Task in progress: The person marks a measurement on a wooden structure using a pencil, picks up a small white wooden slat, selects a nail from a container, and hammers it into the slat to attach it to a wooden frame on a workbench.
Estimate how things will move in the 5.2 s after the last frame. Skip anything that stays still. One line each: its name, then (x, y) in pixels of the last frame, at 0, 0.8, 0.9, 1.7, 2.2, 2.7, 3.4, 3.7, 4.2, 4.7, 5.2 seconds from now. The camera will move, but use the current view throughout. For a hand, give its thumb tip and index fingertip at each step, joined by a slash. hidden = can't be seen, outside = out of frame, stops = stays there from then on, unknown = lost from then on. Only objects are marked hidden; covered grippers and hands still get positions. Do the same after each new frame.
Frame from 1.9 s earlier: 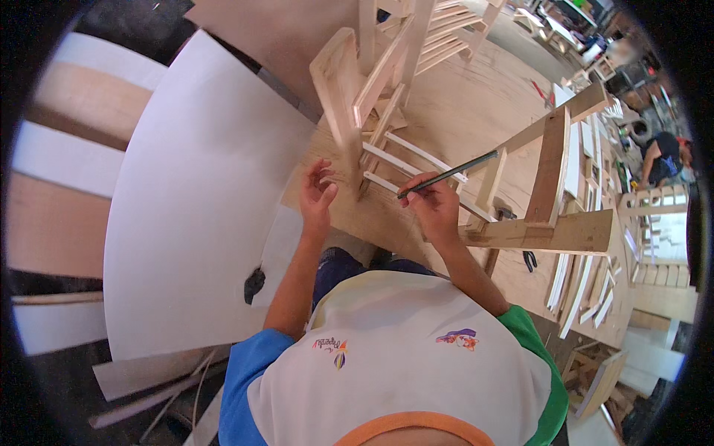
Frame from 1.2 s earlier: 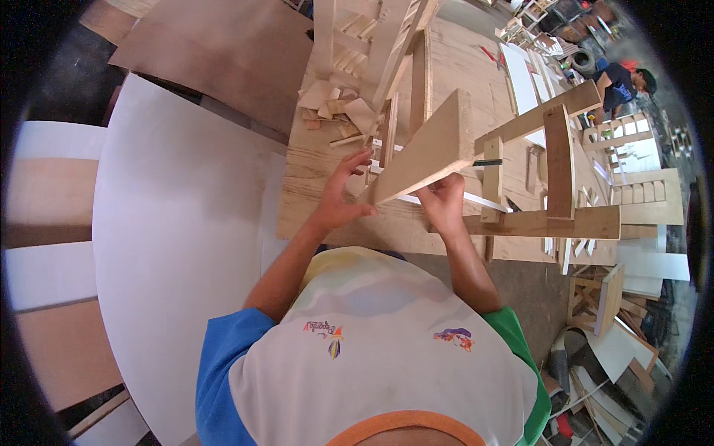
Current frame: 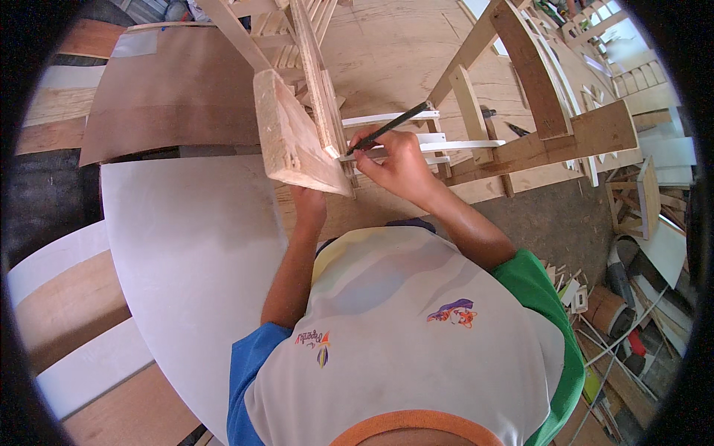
dark pencil: (388, 127) (389, 128) (390, 128) (409, 136) (477, 177) (560, 221) (552, 142) (546, 115) (545, 109) hidden hidden
left hand: (321, 172)/(310, 152) (325, 175)/(316, 156) (325, 175)/(317, 157) (317, 169)/(318, 162) (332, 218)/(321, 212) (448, 196)/(454, 193) (472, 156)/(479, 145) (471, 159)/(476, 150) stops
right hand: (360, 156)/(357, 145) (364, 156)/(362, 147) (364, 156)/(362, 147) (375, 156)/(371, 147) (424, 177)/(426, 170) (524, 206)/(529, 200) (505, 149)/(506, 135) (499, 140)/(500, 132) (499, 143)/(496, 131) unknown

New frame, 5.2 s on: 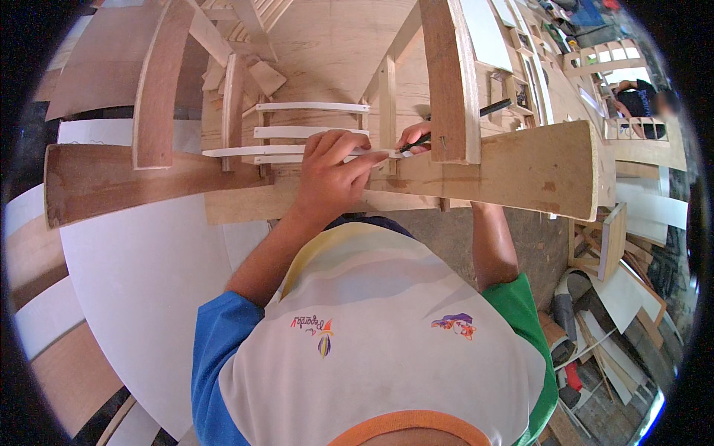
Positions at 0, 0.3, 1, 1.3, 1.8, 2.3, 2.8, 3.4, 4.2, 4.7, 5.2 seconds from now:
dark pencil: hidden hidden hidden hidden hidden (486, 117) (466, 129) (423, 184) hidden hidden (405, 156)
thin white wooden slat: (301, 149) (302, 149) (301, 150) (301, 150) (301, 150) (302, 150) (306, 149) (306, 149) (307, 145) (290, 124) (363, 234)

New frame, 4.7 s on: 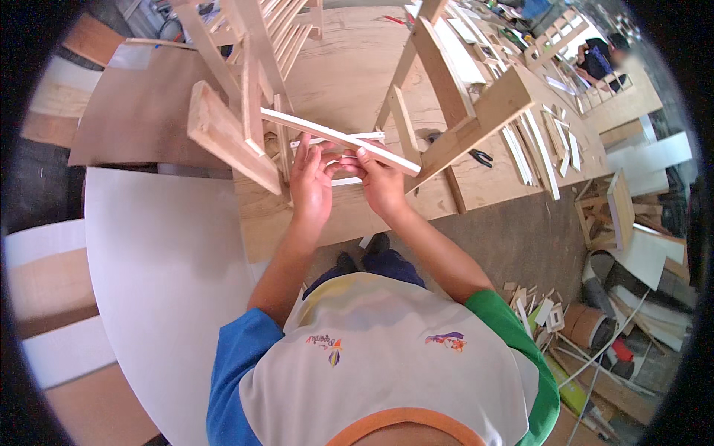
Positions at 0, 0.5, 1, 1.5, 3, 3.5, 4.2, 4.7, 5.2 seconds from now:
thin white wooden slat: (340, 138) (408, 218) (478, 234) (529, 215) (487, 174) (486, 170) (486, 166) (488, 177) (488, 177)
left hand: (315, 151)/(314, 133) (388, 214)/(393, 205) (465, 235)/(466, 230) (503, 223)/(498, 209) (491, 208)/(488, 204) (491, 204)/(486, 199) (492, 196)/(481, 186) (510, 151)/(503, 144) (511, 120)/(506, 118)
right hand: (362, 149)/(355, 143) (426, 242)/(423, 232) (495, 247)/(495, 242) (541, 219)/(538, 217) (486, 174)/(477, 163) (491, 184)/(482, 178) (502, 186)/(496, 184) (509, 161)/(504, 159) (514, 121)/(509, 120)

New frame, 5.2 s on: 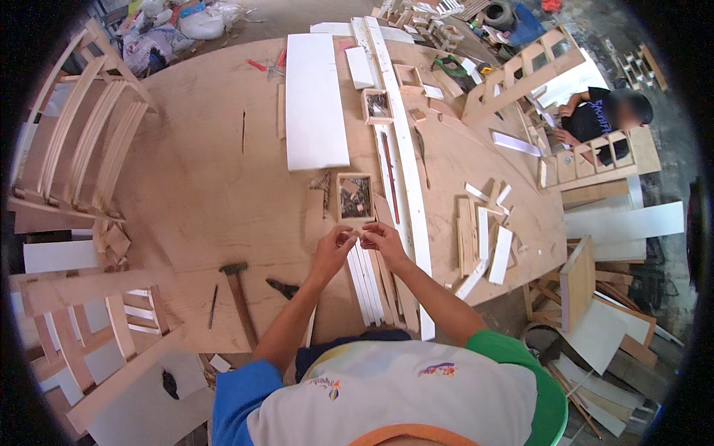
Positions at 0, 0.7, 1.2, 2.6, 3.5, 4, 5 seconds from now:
small wooden box of nails: (377, 106) (377, 106) (378, 109) (382, 144) stops
left hand: (354, 238)/(350, 231) (361, 164)/(357, 155) (373, 133)/(364, 119) (375, 168)/(366, 147) stops
right hand: (367, 234)/(363, 230) (384, 143)/(383, 135) (384, 131)/(384, 127) (381, 150)/(382, 143) (387, 159)/(390, 152) (393, 154)/(391, 146) (396, 149)/(398, 146)

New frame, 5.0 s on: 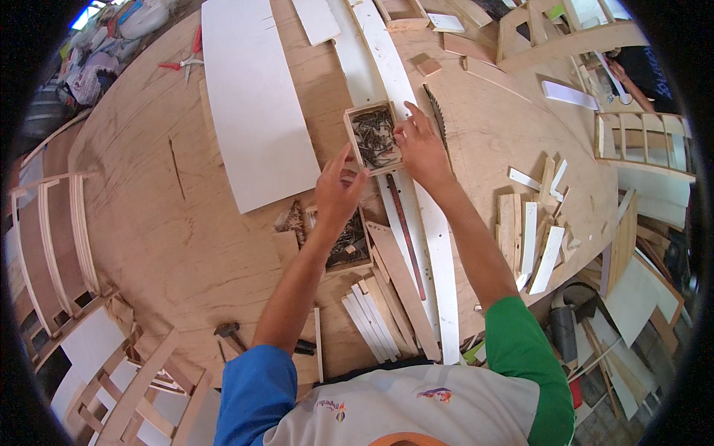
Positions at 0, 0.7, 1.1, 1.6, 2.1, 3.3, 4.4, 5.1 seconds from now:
small metal nail: (395, 136) (381, 163) (355, 169) (346, 175) (346, 181) (352, 180) (344, 270) (375, 229)
left hand: (366, 172)/(350, 147) (371, 173)/(373, 161) (348, 168)/(353, 166) (346, 179)/(348, 178) (347, 183)/(347, 183) (351, 182)/(352, 181) (342, 278)/(345, 263) (372, 238)/(371, 223)
right hand: (398, 136)/(401, 130) (402, 157)/(406, 151) (394, 152)/(394, 146) (380, 150)/(386, 147) (400, 145)/(401, 142) (385, 138)/(384, 135) (400, 241)/(398, 225) (401, 232)/(398, 224)

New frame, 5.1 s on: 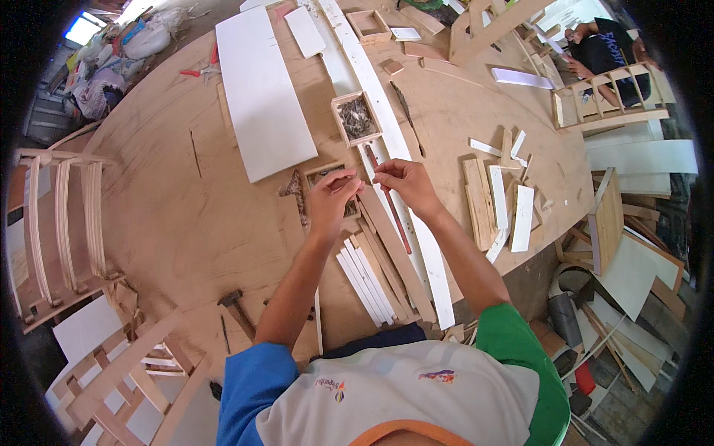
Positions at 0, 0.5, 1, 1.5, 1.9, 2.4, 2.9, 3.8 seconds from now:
small metal nail: (358, 176) (346, 144) (340, 153) (343, 154) (342, 155) (340, 159) (359, 219) (400, 415)
small metal nail: hidden hidden hidden hidden (365, 128) (375, 121) (389, 218) (411, 415)
left hand: (356, 181)/(355, 173) (343, 146)/(343, 144) (340, 154)/(339, 151) (342, 156)/(341, 154) (342, 157)/(340, 154) (339, 163)/(335, 156) (357, 232)/(354, 210) (404, 422)/(397, 409)
right hand: (378, 177)/(376, 174) (363, 121)/(363, 116) (368, 123)/(365, 119) (370, 124)/(370, 123) (371, 124)/(375, 124) (379, 118)/(378, 117) (399, 222)/(397, 214) (414, 420)/(407, 411)

